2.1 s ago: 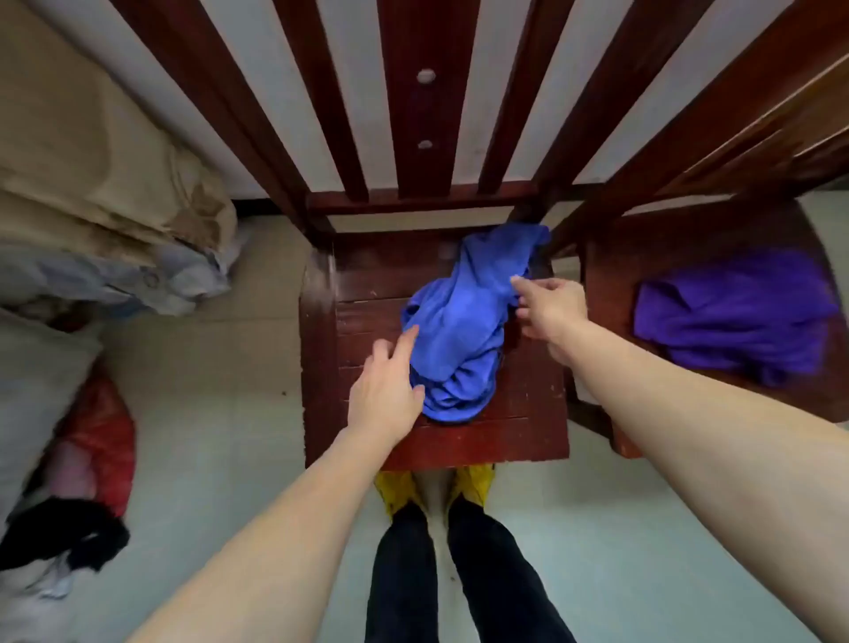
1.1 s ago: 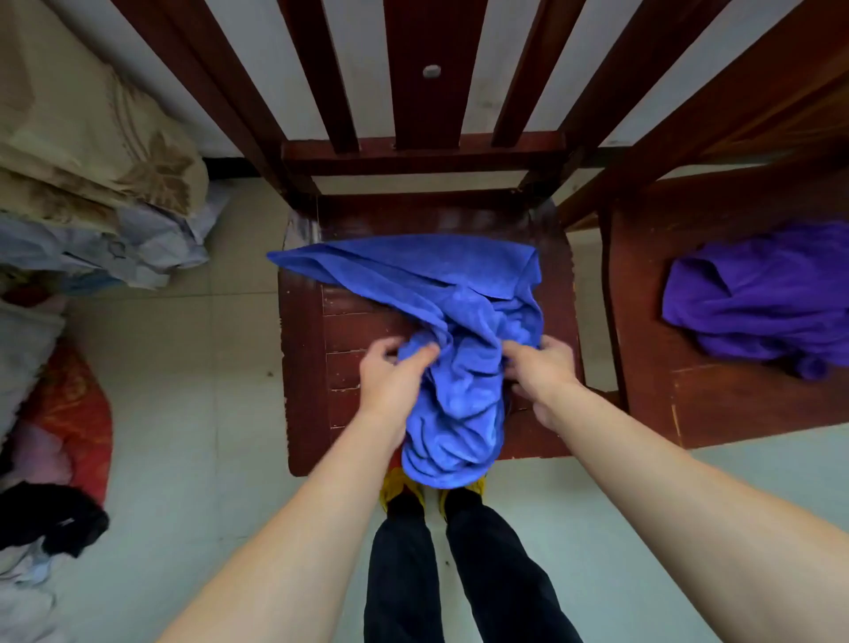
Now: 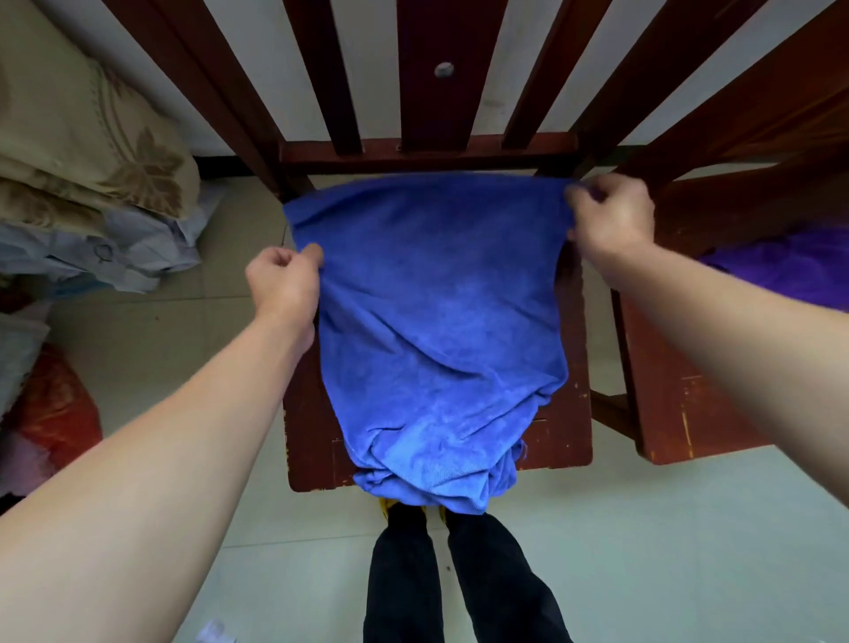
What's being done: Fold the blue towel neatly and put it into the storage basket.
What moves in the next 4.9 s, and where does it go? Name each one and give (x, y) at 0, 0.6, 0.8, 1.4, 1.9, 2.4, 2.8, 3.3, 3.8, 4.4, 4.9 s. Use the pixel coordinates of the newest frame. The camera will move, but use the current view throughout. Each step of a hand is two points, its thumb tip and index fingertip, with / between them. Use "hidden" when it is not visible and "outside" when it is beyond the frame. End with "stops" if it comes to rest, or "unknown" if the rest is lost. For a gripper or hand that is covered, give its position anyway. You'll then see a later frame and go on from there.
blue towel: (440, 331) (440, 335) (440, 338) (442, 342) (441, 340) (441, 333) (445, 355) (449, 412) (454, 436) (496, 566) (496, 608)
left hand: (319, 252)/(301, 264) (349, 391)/(335, 396) (363, 411)/(341, 420) (325, 340)/(319, 340) (361, 452)/(354, 451) (380, 451)/(354, 448) (338, 473)/(339, 500) (397, 587)/(402, 573) (371, 618)/(374, 617) outside outside
right hand: (570, 182)/(567, 188) (548, 370)/(560, 384) (537, 382)/(552, 390) (566, 302)/(565, 313) (541, 412)/(550, 434) (532, 437)/(546, 435) (555, 406)/(541, 422) (537, 509)/(535, 506) (503, 508)/(506, 510) outside outside

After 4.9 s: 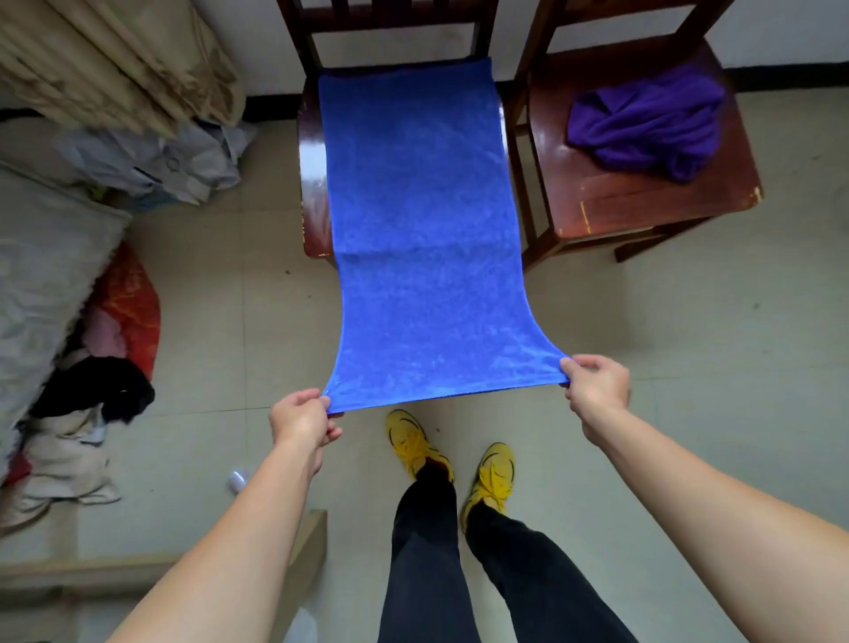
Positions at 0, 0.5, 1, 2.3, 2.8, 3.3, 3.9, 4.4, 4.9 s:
blue towel: (427, 241) (407, 160) (419, 106) (414, 136) (417, 159) (416, 172) (414, 170) (412, 139) (406, 126)
left hand: (322, 403)/(320, 393) (313, 242)/(307, 220) (307, 65)/(311, 68) (336, 110)/(316, 120) (347, 239)/(341, 237) (336, 262)/(325, 269) (320, 240)/(310, 237) (313, 113)/(317, 107) (365, 131)/(366, 123)
right hand: (564, 361)/(566, 364) (563, 208)/(558, 183) (536, 60)/(533, 65) (479, 81)/(489, 85) (506, 221)/(516, 223) (513, 223)/(525, 232) (526, 206)/(535, 209) (507, 100)/(502, 100) (414, 109)/(412, 103)

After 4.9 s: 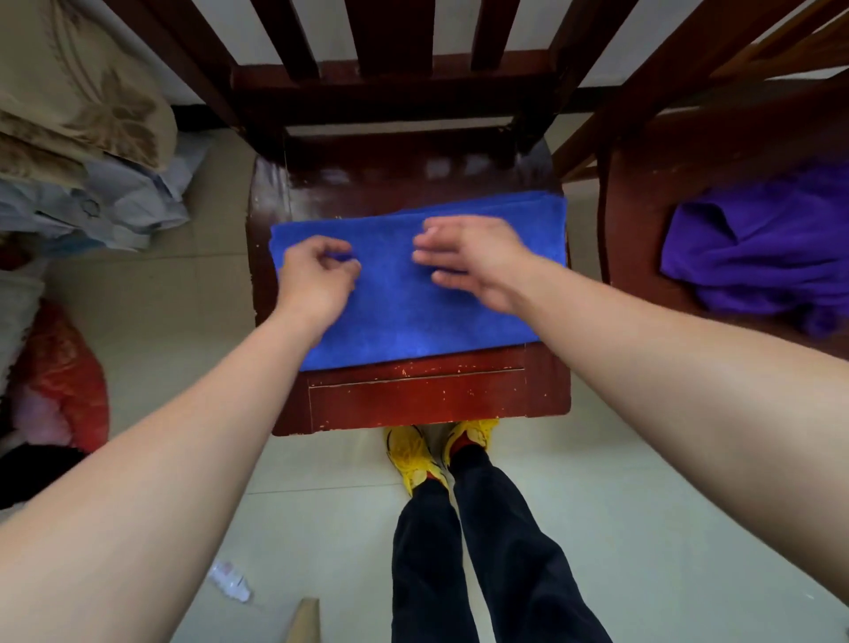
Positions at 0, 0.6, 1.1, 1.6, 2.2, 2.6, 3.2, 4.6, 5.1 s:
blue towel: (411, 285) (411, 285) (426, 279) (477, 312) (396, 322) (401, 322) (406, 321) (409, 340) (410, 358)
left hand: (351, 263)/(351, 250) (365, 315)/(366, 310) (358, 337)/(350, 266) (417, 374)/(396, 294) (241, 380)/(241, 371) (379, 372)/(386, 331) (379, 368)/(391, 331) (357, 322)/(375, 299) (371, 328)/(419, 276)
right hand: (429, 240)/(425, 227) (474, 295)/(465, 296) (523, 267)/(559, 267) (583, 294)/(595, 268) (355, 373)/(347, 331) (448, 223)/(442, 206) (467, 333)/(497, 318) (419, 392)/(418, 378) (426, 391)/(451, 321)

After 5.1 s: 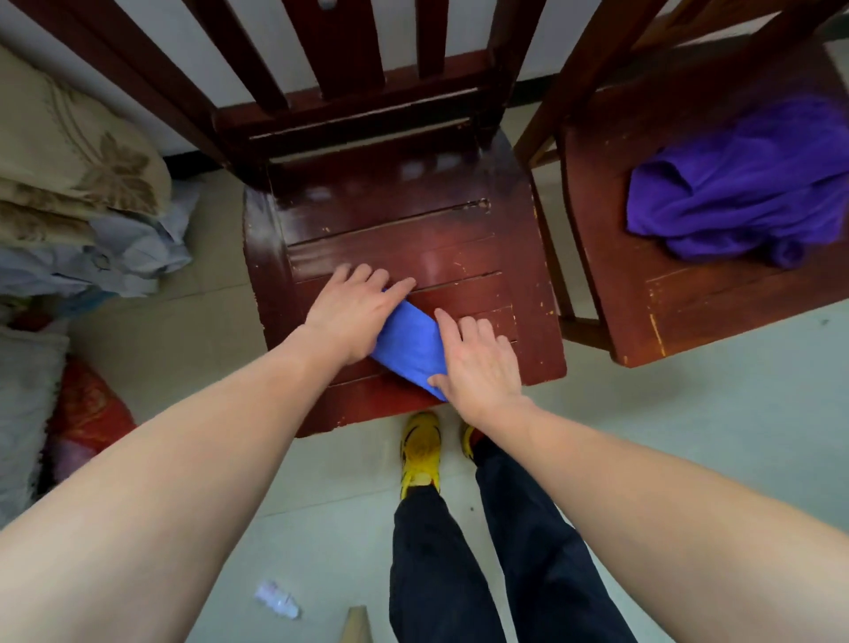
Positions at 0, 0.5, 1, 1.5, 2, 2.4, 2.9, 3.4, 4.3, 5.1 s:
blue towel: (409, 345) (571, 536) outside hidden hidden hidden hidden hidden outside outside
left hand: (371, 325)/(408, 272) (418, 516)/(467, 489) outside outside outside outside unknown
right hand: (429, 377)/(443, 309) (607, 586)/(605, 515) outside outside outside outside unknown

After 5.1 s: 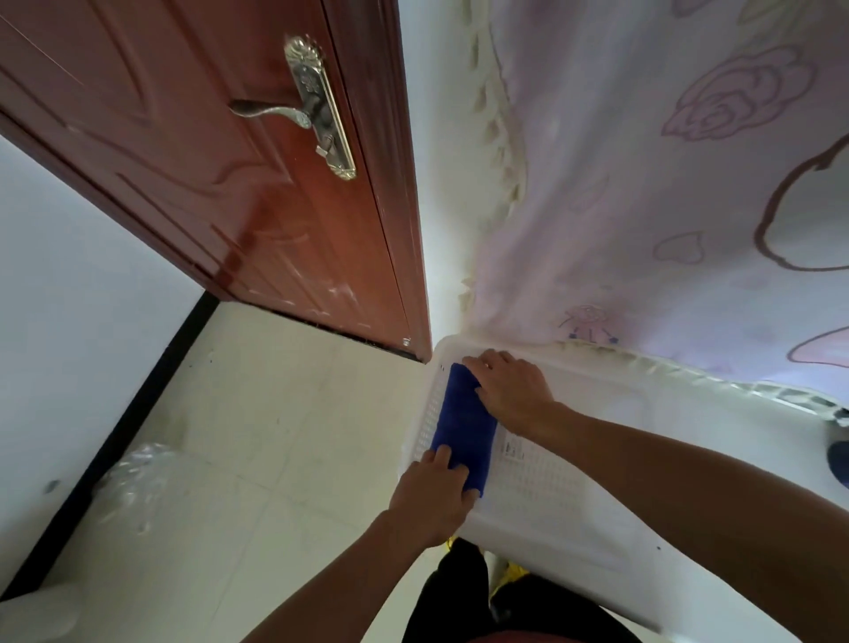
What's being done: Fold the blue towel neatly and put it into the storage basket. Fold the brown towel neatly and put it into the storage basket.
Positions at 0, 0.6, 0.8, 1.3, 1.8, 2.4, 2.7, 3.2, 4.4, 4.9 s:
blue towel: (466, 424) (464, 430) (487, 454) (487, 454) hidden hidden hidden hidden hidden hidden
left hand: (475, 486)/(459, 478) (488, 500)/(473, 474) (460, 546)/(446, 537) outside unknown
right hand: (483, 380)/(468, 354) (492, 407)/(466, 376) (488, 380)/(474, 367) outside outside outside outside outside outside outside

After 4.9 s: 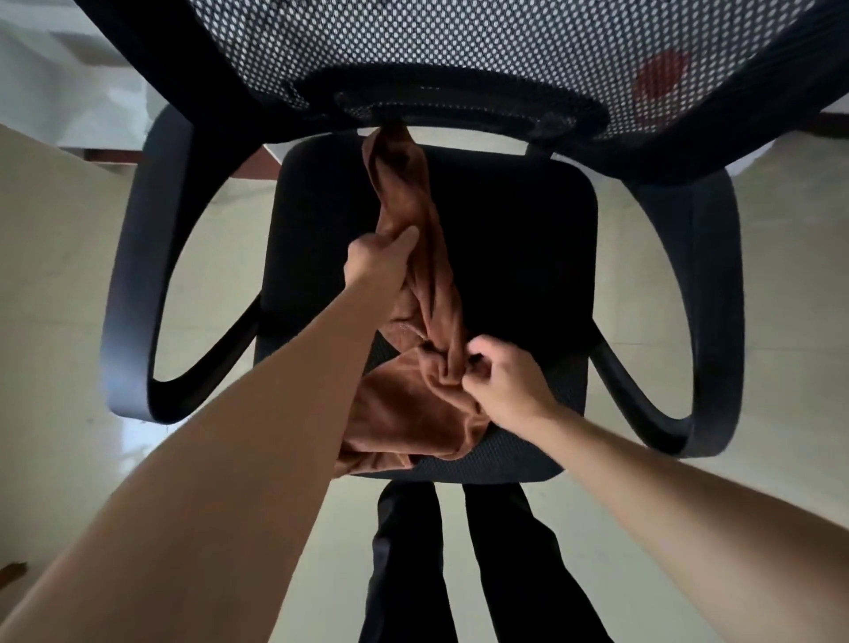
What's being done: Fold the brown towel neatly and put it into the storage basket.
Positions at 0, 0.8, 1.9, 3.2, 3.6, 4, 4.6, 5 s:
brown towel: (422, 338) (360, 359) (427, 329) (445, 307) (437, 328) (436, 324) (436, 315) (434, 308)
left hand: (417, 227)/(405, 248) (316, 377)/(313, 368) (408, 237)/(378, 242) (409, 285)/(376, 284) (373, 373)/(349, 385) (399, 210)/(377, 208) (332, 173)/(334, 166) (356, 290)/(334, 312)
right hand: (464, 376)/(461, 360) (400, 311)/(407, 322) (553, 245)/(554, 265) (517, 303)/(523, 319) (530, 387)/(534, 394) (526, 219)/(544, 222) (561, 199)/(566, 204) (551, 310)/(558, 325)

